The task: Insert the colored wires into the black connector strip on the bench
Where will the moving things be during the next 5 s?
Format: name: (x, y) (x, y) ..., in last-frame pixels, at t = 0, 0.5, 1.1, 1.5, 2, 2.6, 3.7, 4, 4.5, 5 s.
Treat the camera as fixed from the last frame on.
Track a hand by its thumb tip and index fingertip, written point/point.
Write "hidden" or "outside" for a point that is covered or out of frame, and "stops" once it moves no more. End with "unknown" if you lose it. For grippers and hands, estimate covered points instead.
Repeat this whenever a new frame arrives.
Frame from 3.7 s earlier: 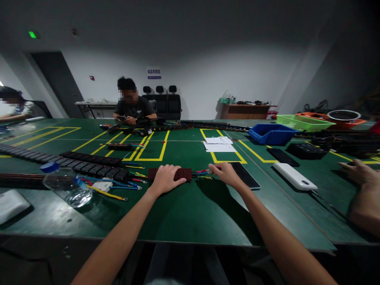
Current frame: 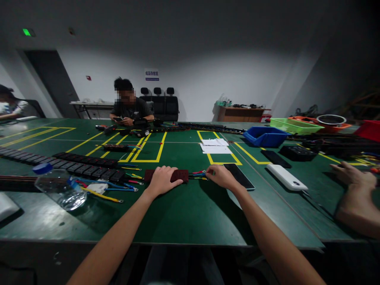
right hand: (207, 173)/(206, 174) (203, 169)/(205, 174) (206, 168)/(210, 177) (204, 173)/(211, 182) (206, 172)/(211, 177) (207, 175)/(207, 176) (204, 171)/(205, 172) (208, 170)/(211, 176) (207, 176)/(208, 176) (206, 172)/(208, 175)

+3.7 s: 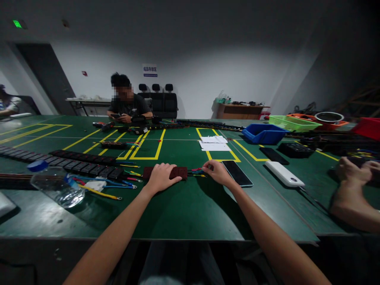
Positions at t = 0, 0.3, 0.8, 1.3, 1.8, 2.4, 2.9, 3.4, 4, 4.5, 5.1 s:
right hand: (203, 168)/(203, 169) (206, 167)/(209, 173) (206, 173)/(207, 173) (205, 169)/(206, 172) (207, 172)/(209, 173) (206, 167)/(209, 175) (207, 173)/(209, 173) (205, 167)/(209, 175) (207, 169)/(209, 173) (205, 164)/(208, 174) (205, 168)/(209, 178)

